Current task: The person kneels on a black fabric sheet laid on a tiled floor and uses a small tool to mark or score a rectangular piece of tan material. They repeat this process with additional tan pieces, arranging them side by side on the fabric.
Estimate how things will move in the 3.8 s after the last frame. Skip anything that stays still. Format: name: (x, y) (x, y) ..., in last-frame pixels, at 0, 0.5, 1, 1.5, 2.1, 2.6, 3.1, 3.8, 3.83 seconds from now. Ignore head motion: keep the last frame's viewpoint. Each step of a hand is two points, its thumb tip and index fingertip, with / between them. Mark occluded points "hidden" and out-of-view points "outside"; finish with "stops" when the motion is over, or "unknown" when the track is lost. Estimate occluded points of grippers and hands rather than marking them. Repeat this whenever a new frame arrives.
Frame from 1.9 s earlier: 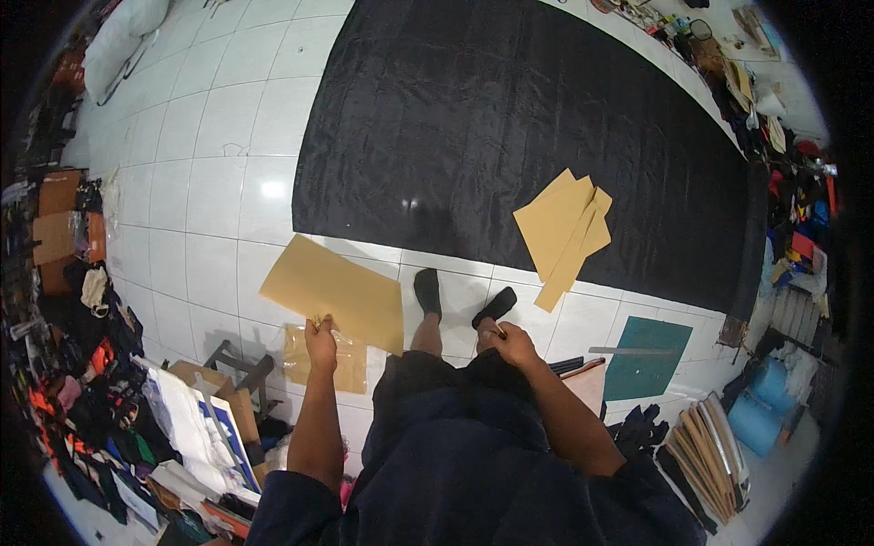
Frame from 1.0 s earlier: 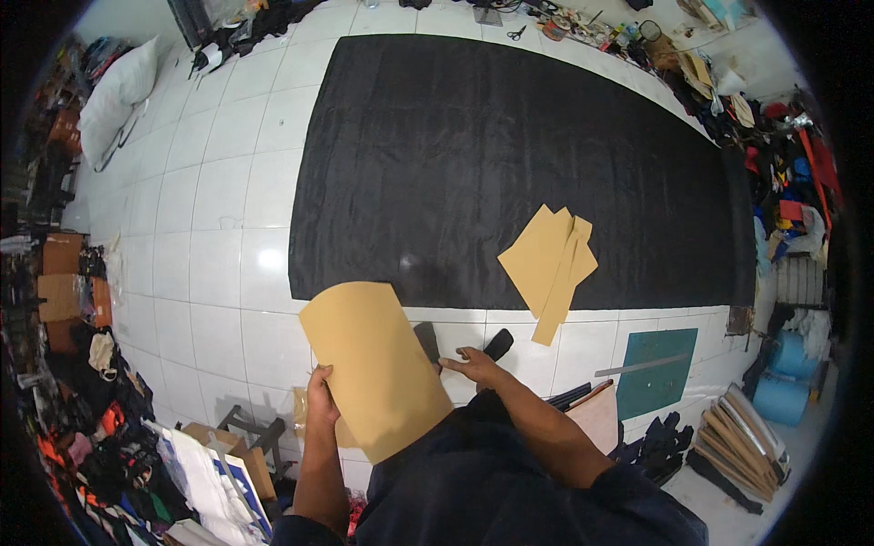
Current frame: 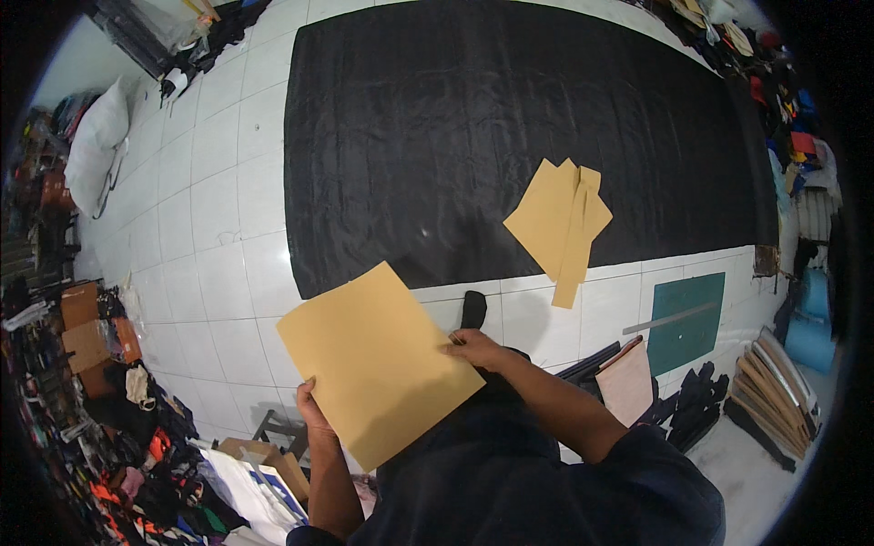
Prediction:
large tan pattern sheet: (378, 364) (358, 315) (357, 236) (369, 222) (389, 257) (381, 247) (377, 246) (387, 245) (387, 245)
small marking tool: hidden hidden (407, 222) (427, 209) hidden hidden (464, 254) (459, 249) (458, 248)
small thread snips: hidden hidden hidden hidden (325, 271) (313, 263) (314, 262) (303, 264) (301, 264)
left hand: (310, 380)/(329, 363) (320, 339)/(325, 332) (323, 260)/(322, 253) (317, 223)/(303, 202) (331, 269)/(325, 265) (320, 261)/(309, 252) (320, 262)/(309, 252) (309, 263)/(300, 252) (309, 261)/(300, 251)
right hand: (439, 352)/(447, 347) (412, 301)/(420, 292) (399, 227)/(404, 223) (414, 217)/(417, 211) (472, 262)/(474, 262) (461, 255)/(465, 256) (457, 256)/(463, 256) (449, 257)/(461, 256) (449, 257)/(461, 256)

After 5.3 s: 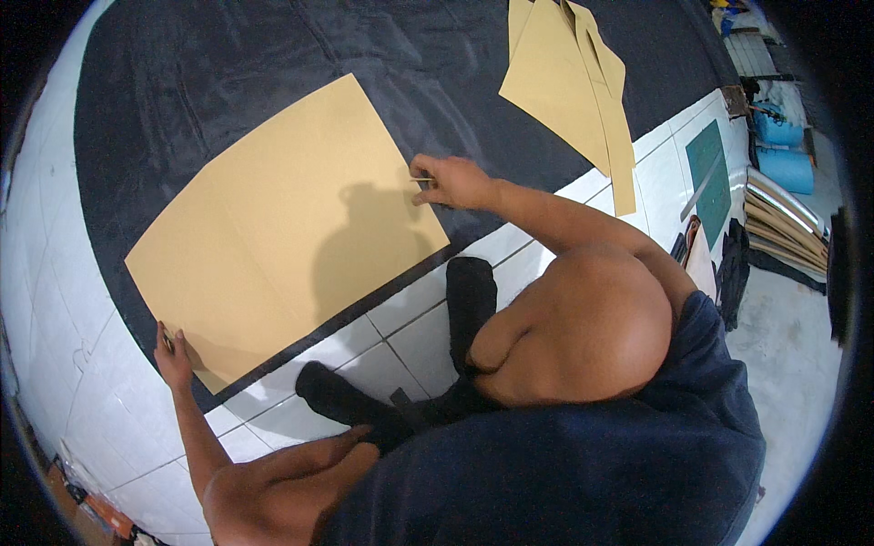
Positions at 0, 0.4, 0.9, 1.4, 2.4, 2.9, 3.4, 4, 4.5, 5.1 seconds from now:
small marking tool: (422, 179) (426, 187) hidden hidden hidden hidden hidden hidden hidden (205, 176)
small thread snips: (168, 343) (172, 344) (179, 339) (182, 337) (156, 289) (154, 291) (186, 251) (203, 248) (205, 259) (225, 234)
left hand: (177, 331)/(161, 320) (181, 331)/(164, 319) (186, 330)/(167, 320) (190, 333)/(168, 323) (158, 280)/(144, 277) (156, 282)/(143, 279) (189, 242)/(174, 228) (225, 237)/(193, 220) (227, 248)/(194, 229) (240, 223)/(209, 212)
right hand: (418, 201)/(418, 177) (421, 204)/(404, 168) (397, 170)/(381, 143) (242, 240)/(230, 200) (251, 236)/(235, 197) (250, 238)/(234, 199) (243, 244)/(232, 205) (351, 118)/(364, 93) (356, 123)/(367, 98) (199, 167)/(204, 170)

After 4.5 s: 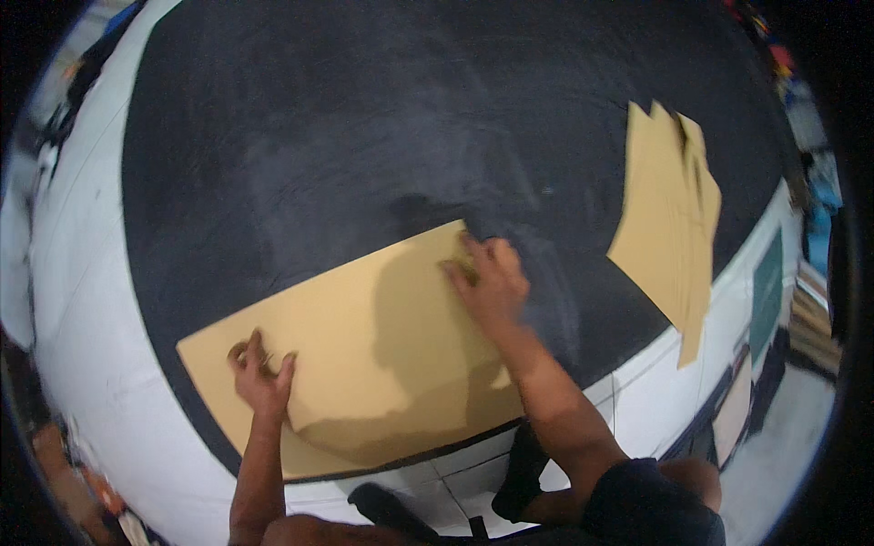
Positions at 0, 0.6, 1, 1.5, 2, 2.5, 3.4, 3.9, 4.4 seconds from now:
small marking tool: hidden (274, 299) (185, 331) (184, 334) (213, 320) (268, 297) (329, 274) (359, 260) (407, 243)
small thread snips: (268, 366) (292, 352) (299, 350) (307, 347) (315, 344) hidden hidden hidden hidden
left hand: (291, 358)/(257, 332) (311, 347)/(276, 324) (287, 341)/(267, 327) (297, 339)/(276, 320) (325, 346)/(295, 323) (319, 344)/(284, 317) (323, 352)/(274, 321) (321, 352)/(276, 317) (320, 351)/(297, 301)
right hand: (452, 268)/(469, 238) (268, 291)/(273, 288) (183, 334)/(185, 326) (181, 336)/(183, 329) (210, 327)/(210, 318) (265, 306)/(264, 295) (319, 276)/(326, 266) (351, 263)/(357, 255) (402, 243)/(407, 236)

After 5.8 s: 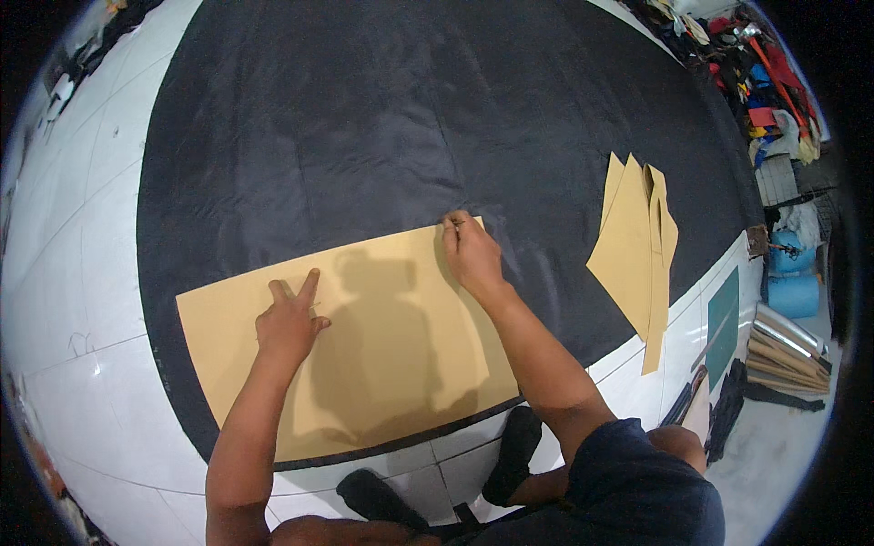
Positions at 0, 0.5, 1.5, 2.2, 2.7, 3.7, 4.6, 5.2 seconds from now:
small marking tool: (452, 224) (373, 241) (368, 416) (374, 411) (331, 423) (252, 463) (337, 451) (384, 442)
small thread snips: hidden hidden (312, 295) (216, 413) (220, 409) hidden (217, 408) (217, 414)
left hand: (325, 324)/(310, 270) (327, 324)/(313, 271) (325, 308)/(301, 265) (237, 424)/(216, 389) (245, 426)/(219, 385) (247, 427)/(223, 387) (241, 431)/(215, 391) (236, 434)/(211, 392)
right hand: (447, 224)/(450, 222) (378, 238)/(381, 234) (374, 421)/(358, 399) (376, 415)/(363, 392) (334, 428)/(328, 416) (263, 466)/(254, 461) (353, 456)/(341, 447) (396, 448)/(385, 441)

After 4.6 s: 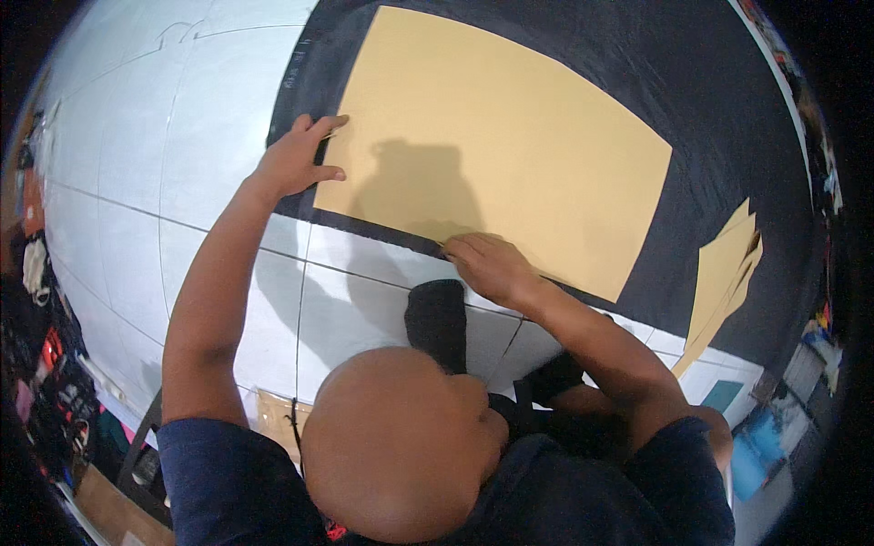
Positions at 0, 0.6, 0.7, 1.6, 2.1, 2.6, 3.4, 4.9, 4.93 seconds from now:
large tan pattern sheet: (489, 147) (489, 147) (489, 147) (489, 147) (489, 147) (489, 147) (489, 147) (495, 115) (492, 114)
small marking tool: (444, 247) (496, 266) (510, 271) (508, 270) (573, 291) (599, 298) (577, 294) (671, 335) (673, 334)
left hand: (338, 176)/(342, 119) (327, 177)/(334, 118) (323, 176)/(330, 117) (484, 232)/(507, 186) (481, 235)/(508, 186) (478, 236)/(525, 187) (478, 235)/(525, 186) (426, 159)/(450, 108) (424, 156)/(445, 106)
right hand: (459, 262)/(451, 246) (502, 279)/(497, 266) (513, 283)/(509, 270) (508, 281)/(510, 270) (579, 300)/(577, 287) (600, 304)/(597, 293) (585, 304)/(582, 292) (667, 342)/(672, 332) (667, 343)/(672, 335)

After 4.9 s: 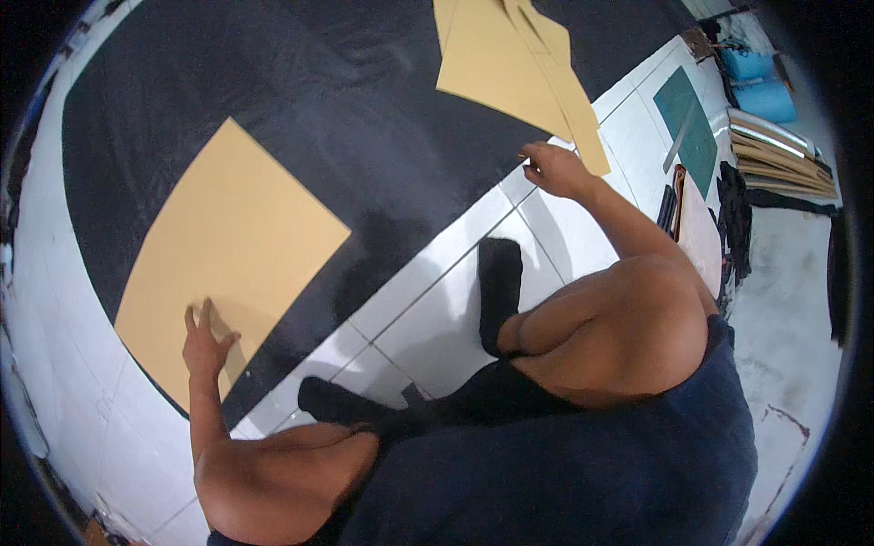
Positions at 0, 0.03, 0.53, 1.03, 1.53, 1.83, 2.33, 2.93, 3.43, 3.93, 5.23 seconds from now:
large tan pattern sheet: (229, 259) (228, 261) (212, 277) stops
squarish tan pattern sheet: (498, 61) (498, 61) (496, 56) (493, 40) outside outside (368, 90) (403, 105) (403, 105) (385, 116) (428, 119)
stack of tan pattern pieces and strips: (553, 68) (553, 68) (553, 68) (553, 68) (553, 68) (553, 68) (553, 68) (519, 37) (549, 25) stops
small thread snips: hidden hidden hidden hidden (365, 161) (395, 156) (362, 224) (391, 249) hidden hidden hidden
left hand: (231, 337)/(204, 301) (229, 336)/(203, 304) (154, 375)/(157, 376) (131, 413)/(121, 392) (379, 166)/(359, 170) (412, 163)/(388, 163) (381, 218)/(339, 201) (432, 244)/(374, 218) (359, 229)/(303, 192) (317, 286)/(285, 273) (401, 239)/(372, 206)
right hand: (527, 170)/(522, 157) (531, 168)/(528, 156) (508, 125)/(491, 96) (531, 102)/(526, 88) (601, 9)/(603, 5) outside (496, 98)/(469, 95) (506, 88)/(511, 69) (543, 56)/(556, 47) (457, 174)/(438, 135) (491, 151)/(482, 109)

